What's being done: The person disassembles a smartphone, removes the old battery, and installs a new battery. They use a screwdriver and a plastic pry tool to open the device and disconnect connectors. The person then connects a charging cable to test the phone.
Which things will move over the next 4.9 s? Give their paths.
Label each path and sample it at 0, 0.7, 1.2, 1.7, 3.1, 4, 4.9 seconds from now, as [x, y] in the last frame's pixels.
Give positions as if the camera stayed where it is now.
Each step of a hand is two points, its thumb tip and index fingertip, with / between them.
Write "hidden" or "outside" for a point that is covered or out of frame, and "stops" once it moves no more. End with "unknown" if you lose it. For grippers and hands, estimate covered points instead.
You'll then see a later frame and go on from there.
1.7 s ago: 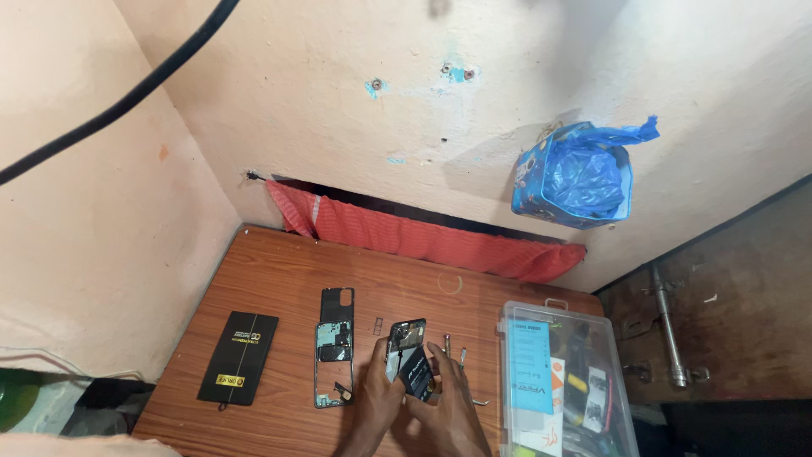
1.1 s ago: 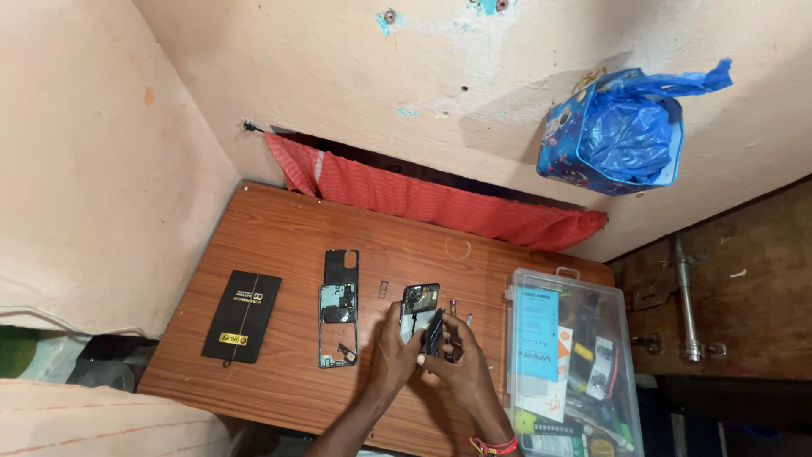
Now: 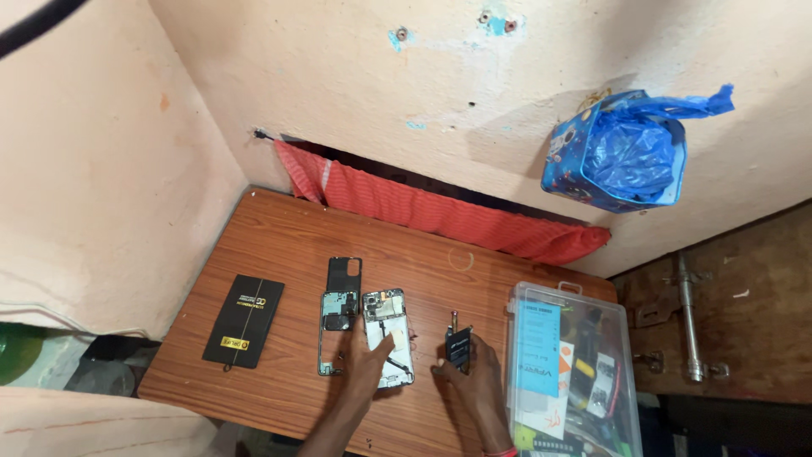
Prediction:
opened smartphone: [388, 338] [376, 337] [386, 340] [385, 342] [385, 344] [381, 353] [383, 369]
black battery with yellow sticker: [458, 349] [439, 347] [431, 352] [431, 352] [431, 352] [431, 355] [442, 361]
left hand: [392, 337]/[367, 313] [381, 328]/[369, 310] [382, 328]/[375, 313] [392, 335]/[380, 316] [391, 341]/[374, 315] [380, 343]/[360, 322] [381, 364]/[363, 348]
right hand: [438, 358]/[468, 330] [433, 362]/[460, 334] [408, 345]/[405, 336] [406, 351]/[407, 340] [403, 381]/[398, 366] [437, 371]/[436, 361] [443, 370]/[454, 355]

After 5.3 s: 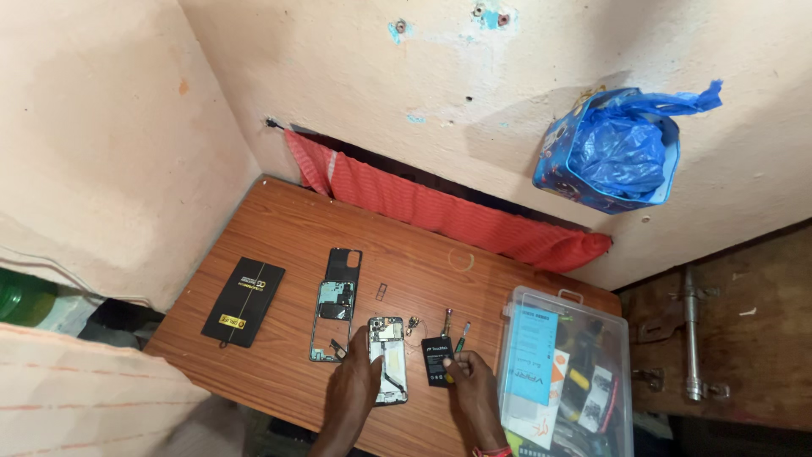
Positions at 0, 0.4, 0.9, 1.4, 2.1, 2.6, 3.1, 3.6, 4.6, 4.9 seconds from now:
black battery with yellow sticker: [438, 362] [436, 362] [373, 339] [289, 269] [291, 239] [280, 242] stops
black battery box with yellow labels: [244, 302] [244, 302] [244, 302] [225, 284] [242, 284] [254, 292] [266, 292] [273, 308] [305, 269] [314, 266]
thin yellow rubber band: [246, 302] [246, 302] [246, 302] hidden hidden hidden [273, 276] [276, 267] [276, 293] hidden
left hand: [381, 358]/[360, 327] [384, 357]/[372, 330] [361, 332]/[368, 335] [254, 278]/[241, 269] [275, 288]/[237, 262] [272, 297]/[233, 260] [264, 296]/[258, 288] [262, 283]/[251, 282] [263, 283]/[258, 287] [265, 289]/[263, 296]
right hand: [447, 363]/[448, 366] [447, 360]/[452, 363] [389, 339]/[388, 341] [301, 267]/[305, 273] [302, 238]/[312, 239] [266, 275]/[270, 278] [276, 280]/[274, 281] [277, 295]/[282, 291] [322, 272]/[320, 271] [329, 275]/[331, 269]

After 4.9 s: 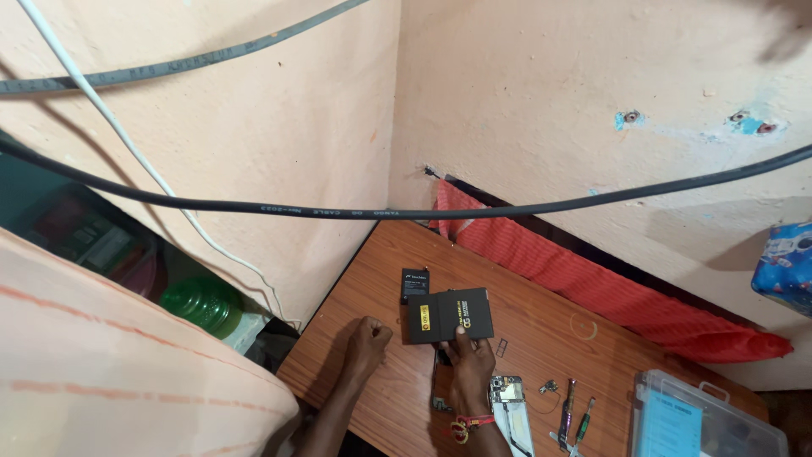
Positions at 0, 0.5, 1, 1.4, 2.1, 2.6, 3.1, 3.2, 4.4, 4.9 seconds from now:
black battery box with yellow labels: [447, 316] [436, 318] [406, 336] [404, 339] [404, 338] [418, 326] [413, 334] [413, 335] [391, 309] [380, 322]
white battery with green sticker: hidden hidden hidden [410, 336] [407, 336] [414, 327] [412, 334] [411, 334] [424, 338] [438, 345]
translucent plastic sleeve: hidden hidden hidden hidden hidden hidden hidden hidden [419, 343] [434, 350]
left hand: [389, 328]/[385, 334] [366, 314]/[361, 314] [381, 331]/[381, 320] [374, 335]/[376, 327] [371, 339]/[369, 325] [376, 335]/[386, 326] [390, 353]/[391, 334] [392, 361]/[391, 335] [375, 345]/[378, 311] [354, 347]/[356, 315]
right hand: [461, 328]/[460, 321] [452, 330]/[449, 324] [406, 371]/[462, 305] [475, 328]/[474, 315] [432, 348]/[440, 330] [403, 364]/[412, 354] [417, 392]/[405, 386] [402, 408]/[403, 394] [442, 330]/[422, 326] [452, 333]/[428, 327]

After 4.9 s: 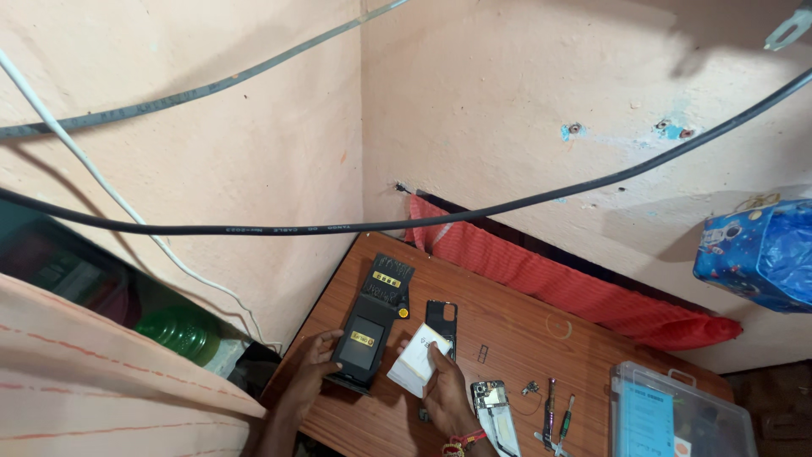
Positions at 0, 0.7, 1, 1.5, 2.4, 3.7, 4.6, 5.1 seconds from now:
white battery with green sticker: [422, 355] [422, 357] [431, 360] [451, 380] [480, 389] [529, 427] [506, 454] outside
translucent plastic sleeve: [419, 361] [418, 362] [426, 365] [452, 389] [476, 392] [422, 370] stops
left hand: [339, 366]/[340, 333] [373, 362]/[365, 360] [408, 378]/[398, 360] [427, 363]/[426, 358] [482, 357]/[472, 357] [503, 450]/[500, 402] outside [511, 429]/[509, 434]
right hand: [435, 342]/[412, 339] [438, 341]/[416, 339] [453, 346]/[438, 340] [451, 360]/[443, 359] [508, 385]/[472, 383] [533, 421]/[531, 412] [519, 453]/[518, 451] [509, 456]/[508, 454]

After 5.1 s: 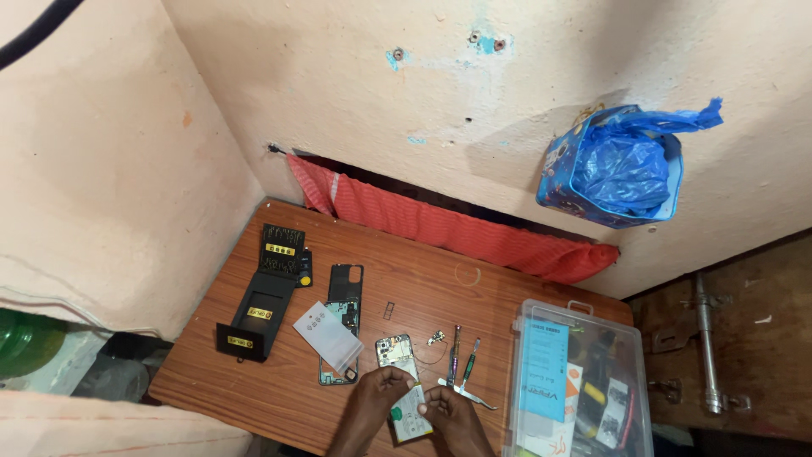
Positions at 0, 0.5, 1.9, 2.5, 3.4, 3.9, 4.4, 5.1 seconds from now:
opened smartphone: [398, 368] [398, 368] [412, 371] [447, 367] [447, 374] [449, 380] [448, 380] [457, 387]
white battery with green sticker: [409, 414] [407, 412] [424, 377] [446, 378] [445, 385] [446, 391] [446, 389] [453, 397]
left hand: [411, 382]/[412, 386] [407, 377]/[405, 379] [396, 369]/[399, 360] [425, 366]/[429, 351] [437, 378]/[430, 355] [434, 382]/[427, 357] [432, 382]/[425, 354] [465, 431]/[432, 351]
right hand: [419, 407]/[421, 404] [414, 402]/[417, 402] [439, 377]/[436, 378] [460, 378]/[458, 375] [462, 379]/[468, 373] [469, 370]/[467, 362] [464, 367]/[463, 360] [472, 370]/[470, 369]

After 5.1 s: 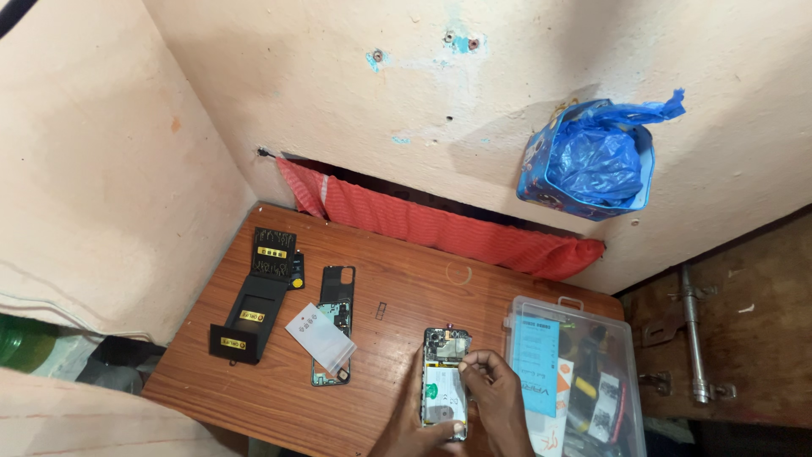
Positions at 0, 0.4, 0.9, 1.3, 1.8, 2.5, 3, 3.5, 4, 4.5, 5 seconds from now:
opened smartphone: [445, 383] [450, 383] [453, 382] [453, 379] [456, 377] [452, 373] [444, 367] [442, 368] [444, 370] [448, 365] [436, 362]
white battery with green sticker: [444, 394] [450, 394] [453, 394] [453, 391] [455, 387] [451, 384] [446, 377] [444, 379] [444, 382] [447, 376] [436, 374]
left hand: [454, 426]/[423, 349] [449, 427]/[424, 349] [448, 424]/[428, 349] [447, 420]/[428, 351] [450, 420]/[429, 346] [443, 415]/[428, 348] [437, 410]/[416, 346] [436, 410]/[416, 342] [438, 411]/[420, 346] [442, 407]/[424, 347] [427, 399]/[406, 340]
right hand: [463, 367]/[461, 366] [470, 367]/[470, 364] [475, 367]/[473, 362] [473, 363]/[471, 358] [477, 360]/[474, 357] [471, 355]/[471, 351] [474, 349]/[467, 336] [465, 355]/[462, 341] [465, 353]/[465, 353] [468, 348]/[469, 348] [467, 356]/[471, 338]

